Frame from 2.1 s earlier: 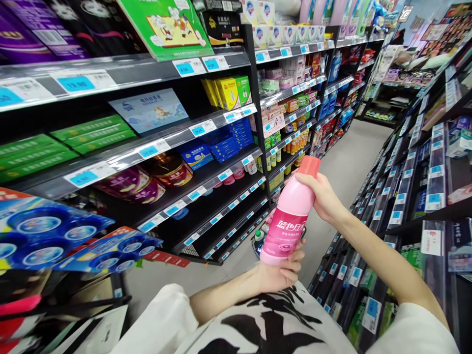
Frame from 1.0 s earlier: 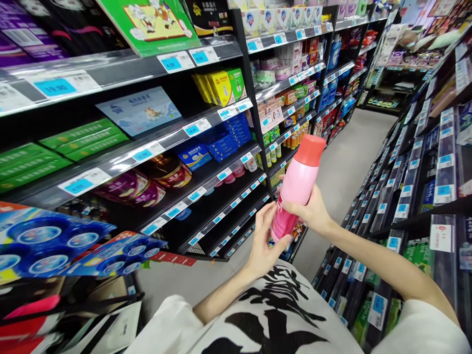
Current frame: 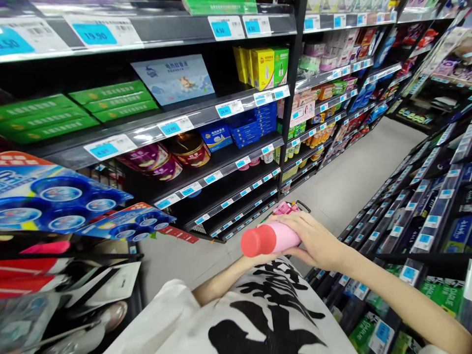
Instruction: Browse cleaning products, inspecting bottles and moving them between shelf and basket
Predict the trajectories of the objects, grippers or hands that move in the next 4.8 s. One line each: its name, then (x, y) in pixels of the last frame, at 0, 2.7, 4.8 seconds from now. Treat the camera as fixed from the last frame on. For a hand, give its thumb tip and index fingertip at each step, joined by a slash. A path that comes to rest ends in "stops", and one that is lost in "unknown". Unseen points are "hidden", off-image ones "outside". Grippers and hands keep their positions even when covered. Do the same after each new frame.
pink bottle with red cap: (274, 238) hidden (234, 172)
left hand: (293, 247)/(288, 221) (245, 203)/(248, 199) (278, 220)/(283, 216)
right hand: (282, 254)/(274, 219) (269, 257)/(270, 259) unknown

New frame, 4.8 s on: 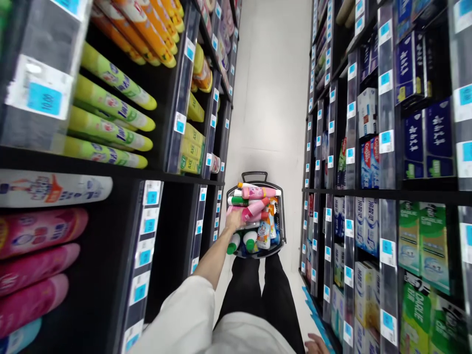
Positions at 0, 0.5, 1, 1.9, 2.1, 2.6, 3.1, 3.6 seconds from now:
pink bottle with red cap: (247, 212) (256, 245) outside hidden hidden hidden hidden hidden

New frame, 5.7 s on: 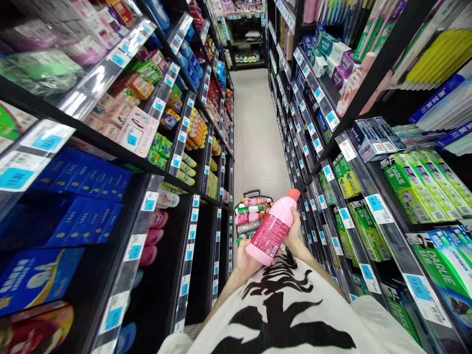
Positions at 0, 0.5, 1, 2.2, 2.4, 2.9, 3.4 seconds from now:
pink bottle with red cap: (273, 229) (271, 229) (275, 226) (275, 226) (267, 232) (247, 245) (237, 252)
right hand: (291, 206)/(277, 206) (288, 207)/(275, 208) (281, 209)/(276, 206) (285, 207)/(279, 212) (261, 226)/(264, 214) (245, 260)/(239, 237) (243, 257)/(237, 238)

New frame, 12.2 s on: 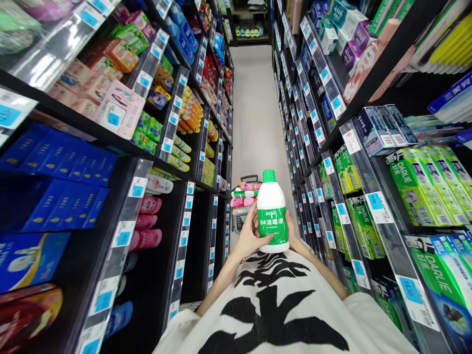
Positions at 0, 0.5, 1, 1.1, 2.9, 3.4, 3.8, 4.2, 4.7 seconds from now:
white disinfectant bottle with green cap: (272, 213) (268, 214) (273, 208) (274, 208) (280, 214) stops
left hand: (274, 234)/(257, 200) (275, 233)/(252, 199) (275, 230)/(263, 202) (276, 232)/(265, 204) (272, 238)/(268, 211) (277, 246)/(268, 213) (275, 241)/(265, 213) (270, 235)/(272, 217) (264, 240)/(265, 218)

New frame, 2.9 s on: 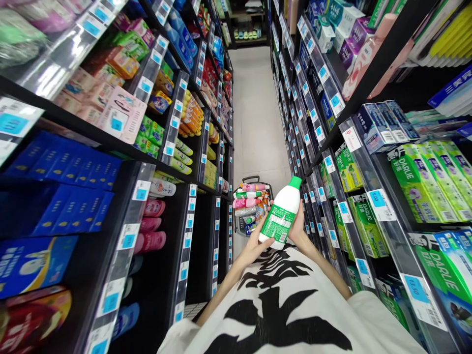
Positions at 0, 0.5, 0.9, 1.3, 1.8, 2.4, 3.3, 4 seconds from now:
white disinfectant bottle with green cap: (282, 213) (281, 215) (282, 212) (284, 211) (283, 213) (259, 220) (254, 254) (183, 280)
left hand: (274, 238)/(269, 212) (279, 245)/(269, 213) (277, 241)/(266, 213) (272, 235)/(273, 217) (266, 240)/(267, 218) (262, 244)/(254, 227) (253, 253)/(250, 245) (189, 283)/(181, 273)

